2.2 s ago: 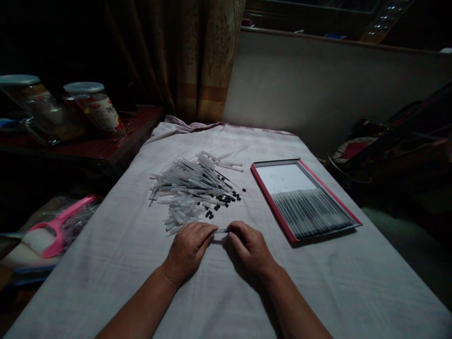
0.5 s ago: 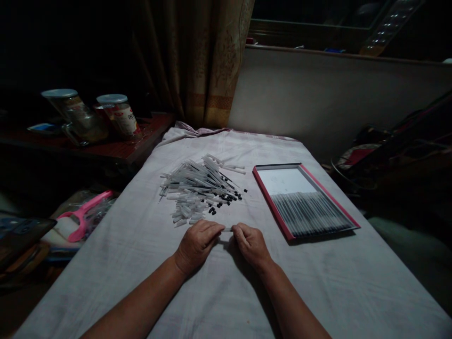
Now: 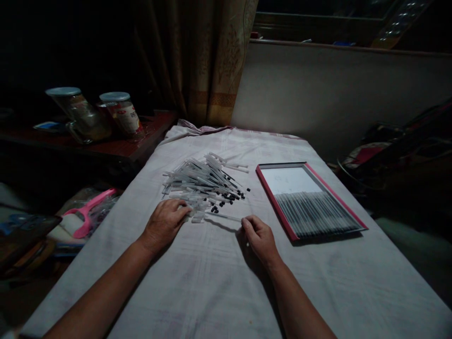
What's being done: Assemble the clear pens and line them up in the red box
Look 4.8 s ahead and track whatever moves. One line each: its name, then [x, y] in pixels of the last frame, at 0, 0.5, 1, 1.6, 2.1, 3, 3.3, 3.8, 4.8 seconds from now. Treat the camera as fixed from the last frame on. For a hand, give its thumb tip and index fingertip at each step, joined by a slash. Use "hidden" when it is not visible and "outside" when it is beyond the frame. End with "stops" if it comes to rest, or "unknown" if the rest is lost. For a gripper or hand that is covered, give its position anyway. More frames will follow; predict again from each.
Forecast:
clear pen: [226, 218] [231, 218] [227, 217] [226, 216] [224, 224] [222, 227] [223, 226] [221, 227] [233, 215]
clear pen cap: hidden [198, 219] [204, 215] [203, 213] [211, 222] [212, 225] [212, 223] [211, 223] [226, 209]
left hand: [187, 215]/[192, 210] [195, 206]/[195, 204] [207, 212]/[202, 213] [204, 211]/[200, 213] [213, 222]/[210, 222] [213, 222]/[210, 223] [214, 223]/[212, 222] [213, 218]/[202, 233] [209, 213]/[209, 222]
right hand: [242, 220]/[243, 231] [249, 219]/[250, 219] [247, 219]/[248, 218] [248, 220]/[249, 219] [239, 229]/[235, 231] [233, 231]/[228, 235] [236, 230]/[233, 236] [232, 236]/[230, 244] [243, 223]/[237, 222]

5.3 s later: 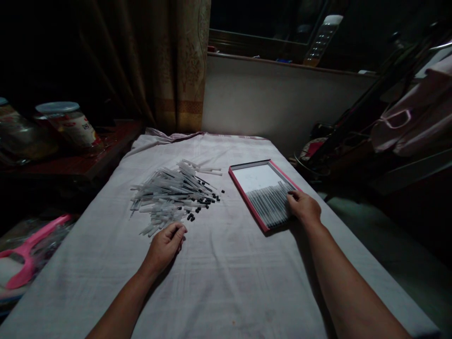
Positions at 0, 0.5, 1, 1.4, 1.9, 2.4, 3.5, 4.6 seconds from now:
clear pen: hidden hidden [211, 186] [200, 188] [188, 220] [176, 217] stops
black ink refill: hidden hidden hidden hidden hidden [197, 188] [208, 203] hidden
left hand: [187, 228]/[185, 235] [188, 227]/[185, 234] [175, 221]/[178, 237] [174, 221]/[180, 235] [180, 227]/[183, 218] [173, 225]/[178, 216] [164, 222]/[171, 215] [171, 224]/[175, 215]
right hand: [288, 195]/[288, 192] [287, 198]/[285, 197] [220, 191]/[218, 191] [207, 188]/[207, 190] [200, 209]/[199, 215] [208, 188]/[208, 190] [223, 196]/[223, 197] [208, 210]/[207, 205]

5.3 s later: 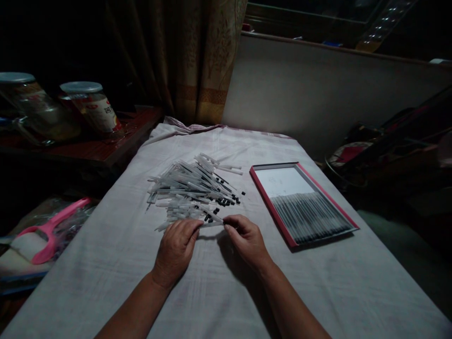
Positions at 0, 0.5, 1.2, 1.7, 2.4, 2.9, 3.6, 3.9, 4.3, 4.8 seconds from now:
clear pen: [208, 224] [208, 226] [213, 232] [214, 231] [214, 232] [214, 232] [216, 235] [218, 236] [227, 245] [229, 248]
left hand: [197, 230]/[203, 223] [199, 232]/[205, 224] [203, 236]/[208, 230] [204, 236]/[209, 231] [204, 237]/[210, 231] [204, 237]/[210, 231] [205, 238]/[210, 234] [205, 241]/[212, 236] [215, 254]/[224, 247] [216, 256]/[225, 249]
right hand: [227, 226]/[222, 222] [225, 227]/[220, 226] [229, 230]/[228, 242] [230, 235]/[227, 233] [230, 237]/[228, 234] [230, 236]/[227, 236] [231, 237]/[232, 246] [232, 238]/[233, 247] [242, 243]/[245, 260] [243, 246]/[243, 258]

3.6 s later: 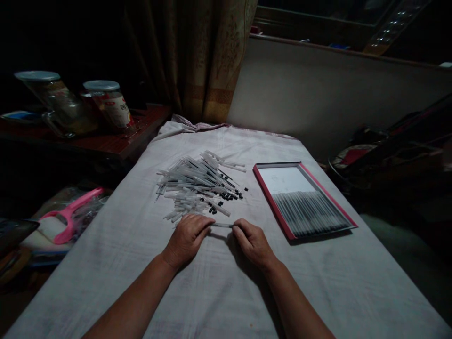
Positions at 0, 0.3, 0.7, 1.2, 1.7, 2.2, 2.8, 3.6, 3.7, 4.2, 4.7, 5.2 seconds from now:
clear pen: [220, 224] [222, 225] [230, 234] [232, 236] [233, 231] [230, 234] [224, 240] [250, 215] [295, 199] [320, 205] [321, 207] hidden
clear pen cap: hidden hidden hidden hidden hidden [202, 230] [211, 239] [238, 209] [286, 188] hidden hidden hidden
left hand: [210, 227]/[215, 223] [210, 229]/[216, 225] [219, 241]/[227, 235] [220, 243]/[228, 237] [194, 225]/[196, 219] [202, 234]/[204, 227] [209, 242]/[211, 238] [207, 238]/[209, 222] [206, 236]/[208, 221] [208, 236]/[210, 229] [208, 237]/[210, 231] [205, 232]/[208, 231]
right hand: [234, 227]/[234, 236] [234, 227]/[235, 236] [244, 232]/[246, 248] [245, 235]/[245, 247] [246, 232]/[243, 235] [248, 234]/[245, 236] [238, 244]/[232, 244] [268, 225]/[260, 223] [302, 211]/[295, 208] [322, 210]/[320, 208] [325, 209]/[322, 205] [228, 212]/[229, 211]

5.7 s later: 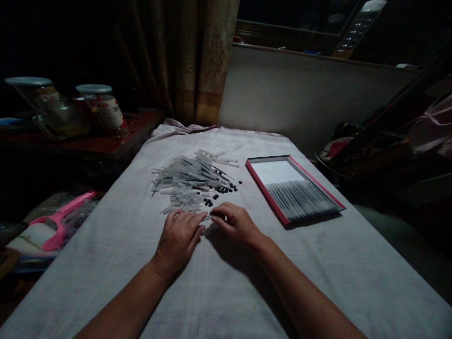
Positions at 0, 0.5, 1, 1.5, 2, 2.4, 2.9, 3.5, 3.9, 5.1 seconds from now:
clear pen: [206, 218] [196, 213] [196, 213] [195, 213] [199, 219] [199, 215] [202, 218] [209, 221] [209, 223] [212, 224]
black ink refill: hidden [210, 178] [213, 183] [223, 208] [215, 215] hidden hidden hidden hidden hidden
left hand: [202, 227]/[207, 217] [194, 220]/[196, 214] [193, 219]/[198, 212] [191, 217]/[197, 210] [197, 223]/[203, 216] [196, 221]/[200, 213] [198, 223]/[202, 215] [202, 226]/[207, 218] [203, 229]/[208, 221] [205, 230]/[210, 223]
right hand: [213, 218]/[209, 218] [220, 187]/[217, 182] [227, 189]/[224, 188] [243, 203]/[242, 204] [232, 211]/[228, 211] [213, 207]/[209, 204] [222, 216]/[215, 212] [217, 220]/[218, 218] [219, 223]/[215, 222] [222, 224]/[219, 226]

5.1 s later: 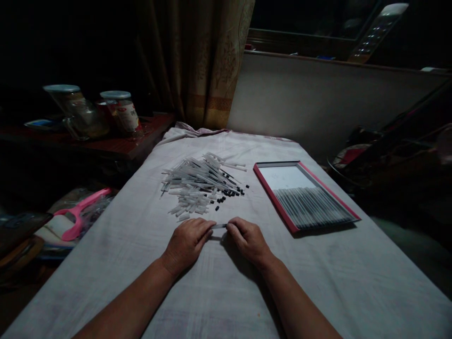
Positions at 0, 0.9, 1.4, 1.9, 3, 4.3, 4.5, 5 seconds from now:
clear pen: [218, 226] [219, 227] [221, 228] [240, 220] [246, 218] [235, 240] [233, 241] [246, 222]
clear pen cap: hidden hidden hidden hidden [201, 212] [223, 238] [223, 239] [236, 218]
left hand: [212, 231]/[217, 225] [214, 233]/[218, 227] [214, 235]/[219, 228] [210, 227]/[213, 223] [204, 215]/[204, 213] [224, 241]/[225, 239] [225, 245]/[226, 244] [226, 237]/[222, 222]
right hand: [228, 226]/[225, 228] [228, 227]/[226, 233] [227, 228]/[229, 240] [258, 220]/[256, 225] [264, 222]/[258, 218] [247, 247]/[241, 249] [244, 248]/[239, 254] [261, 229]/[253, 227]

